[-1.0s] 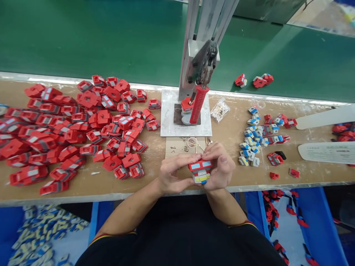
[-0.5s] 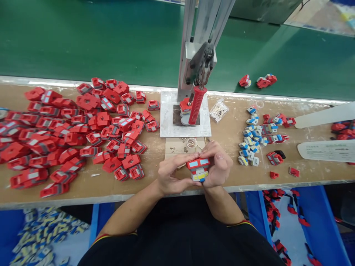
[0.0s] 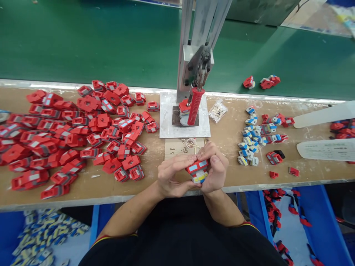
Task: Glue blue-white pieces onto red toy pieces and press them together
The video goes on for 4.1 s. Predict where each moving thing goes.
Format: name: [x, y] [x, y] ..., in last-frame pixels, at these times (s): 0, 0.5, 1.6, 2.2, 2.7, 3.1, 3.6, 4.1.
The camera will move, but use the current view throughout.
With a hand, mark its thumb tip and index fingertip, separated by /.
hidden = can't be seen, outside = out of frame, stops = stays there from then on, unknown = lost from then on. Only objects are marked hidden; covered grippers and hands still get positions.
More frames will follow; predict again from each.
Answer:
red toy assembly with blue-white piece: [198, 171] [196, 170] [205, 175] [168, 116] [172, 112] [171, 111] [151, 99] [155, 111]
red toy assembly with blue-white piece: [184, 108] [184, 108] [184, 108] [184, 108] [184, 108] [184, 108] [220, 112] [233, 80]
left hand: [203, 188]/[197, 160] [210, 190]/[196, 160] [211, 188]/[204, 165] [170, 126]/[176, 107] [172, 119]/[181, 105] [173, 120]/[182, 104] [168, 99]/[161, 94] [168, 117]/[158, 105]
right hand: [210, 154]/[199, 166] [213, 153]/[196, 161] [223, 151]/[204, 167] [195, 134]/[186, 130] unknown

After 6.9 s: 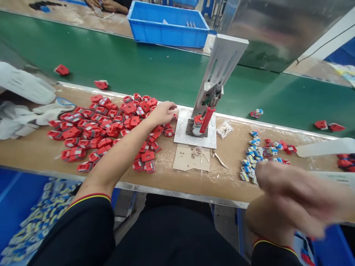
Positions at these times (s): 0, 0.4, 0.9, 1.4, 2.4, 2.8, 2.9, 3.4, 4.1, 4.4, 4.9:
red toy piece with grey stripe: [174, 117] [178, 109] [196, 136] [192, 138] [192, 142] [192, 142] [192, 142] [193, 143] [189, 147] [189, 148] [189, 150]
small white-handled knife: [220, 160] [220, 160] [219, 157] [223, 152] [208, 159] [207, 161] [207, 161] [198, 157] [188, 161] [185, 163] [182, 166]
left hand: [172, 116]/[177, 111] [173, 117]/[176, 114] [193, 150]/[188, 141] [192, 154]/[188, 148] [195, 158]/[193, 145] [195, 158]/[192, 145] [195, 157]/[191, 145] [196, 159]/[194, 145] [183, 150]/[183, 153] [184, 147]/[179, 154] [181, 142]/[178, 156]
right hand: [264, 174]/[268, 164] [218, 148]/[215, 149] [216, 154]/[218, 152] [223, 154]/[226, 158] [202, 157]/[205, 152] [202, 165]/[207, 160] [202, 163]/[207, 161] [199, 155]/[196, 159] [190, 159]/[188, 166] [187, 160]/[184, 167] [184, 165]/[183, 168]

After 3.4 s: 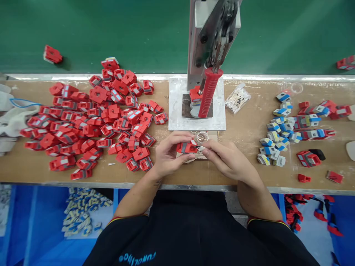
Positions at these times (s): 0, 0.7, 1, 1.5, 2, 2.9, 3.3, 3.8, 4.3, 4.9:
red toy piece with grey stripe: [187, 148] [180, 153] [179, 155] [181, 155] [180, 157] [182, 157] [181, 157] [180, 157] [165, 142] [161, 141]
small white-handled knife: [202, 149] [190, 156] [187, 158] [185, 159] [184, 159] [185, 162] [183, 163] [185, 164] [247, 123] [247, 128]
left hand: [198, 159]/[192, 141] [175, 153]/[179, 154] [176, 150]/[174, 154] [171, 141]/[173, 155] [173, 139]/[175, 155] [182, 138]/[180, 155] [184, 137]/[179, 155] [184, 137]/[176, 153] [162, 123]/[160, 139] [160, 127]/[157, 134]
right hand: [202, 151]/[199, 154] [190, 157]/[189, 163] [186, 159]/[185, 163] [186, 161]/[186, 161] [190, 162]/[187, 159] [191, 164]/[189, 166] [190, 164]/[188, 165] [187, 165]/[189, 170] [246, 133]/[238, 127] [251, 130]/[248, 135]

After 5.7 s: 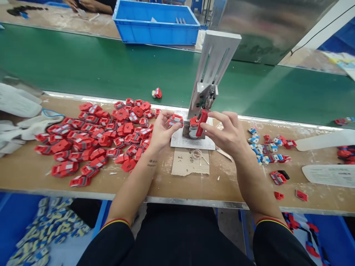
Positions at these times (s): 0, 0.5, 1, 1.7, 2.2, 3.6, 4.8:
red toy assembly with blue-white piece: [194, 124] [194, 124] [192, 130] [244, 104] [264, 119] stops
red toy piece with grey stripe: [176, 120] [189, 120] [178, 127] [172, 154] [178, 139] [192, 156] [190, 156]
red-handled press lever: [201, 123] [208, 122] [243, 27] [243, 27] [243, 27] hidden hidden
left hand: [182, 123]/[172, 116] [195, 125]/[193, 119] [189, 129]/[188, 130] [176, 143]/[174, 147] [178, 142]/[175, 135] [199, 161]/[194, 152] [197, 160]/[193, 152]
right hand: [208, 130]/[196, 124] [201, 140]/[194, 143] [215, 69]/[218, 48] [239, 110]/[242, 106] [237, 134]/[236, 132] [204, 151]/[210, 154] [205, 153]/[210, 155]

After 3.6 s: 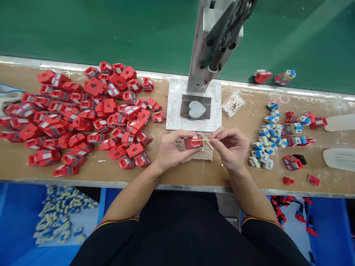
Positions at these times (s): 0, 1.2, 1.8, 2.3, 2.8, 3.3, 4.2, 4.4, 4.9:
red toy piece with grey stripe: [193, 143] [190, 143] [187, 139] [188, 140] stops
left hand: [201, 149]/[196, 137] [199, 148]/[194, 138] [195, 143]/[191, 133] stops
right hand: [209, 139]/[216, 141] [210, 140]/[216, 144] [206, 138]/[206, 141] [210, 142]/[216, 145] [206, 140]/[213, 144] [212, 140]/[218, 145] [210, 139]/[216, 144] [209, 141]/[216, 146] [206, 145]/[213, 150]

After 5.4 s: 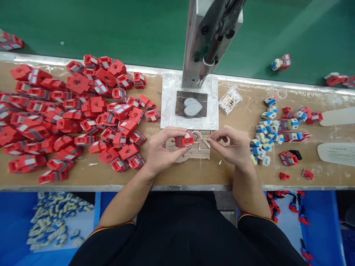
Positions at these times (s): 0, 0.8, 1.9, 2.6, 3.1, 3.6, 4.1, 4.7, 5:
red toy piece with grey stripe: [184, 140] [183, 140] [186, 143] [185, 142] [180, 137] [178, 132] [182, 136] [182, 134] [183, 133]
thin wooden glue swab: [205, 141] [208, 136] [201, 140] [215, 133] hidden hidden hidden hidden hidden
blue-white toy piece: hidden hidden hidden hidden hidden [256, 141] [232, 144] [211, 140] [202, 144]
left hand: [192, 146]/[188, 136] [190, 142]/[185, 135] [194, 146]/[189, 138] [192, 145]/[188, 137] [188, 141]/[182, 131] [184, 137]/[178, 123] [188, 142]/[181, 128] [187, 146]/[186, 126] [189, 151]/[186, 126]
right hand: [207, 138]/[210, 143] [213, 137]/[219, 141] [205, 140]/[212, 144] [217, 133]/[222, 138] [269, 129]/[263, 127] [250, 143]/[248, 139] [228, 152]/[240, 139] [215, 147]/[214, 136] [203, 149]/[206, 144]

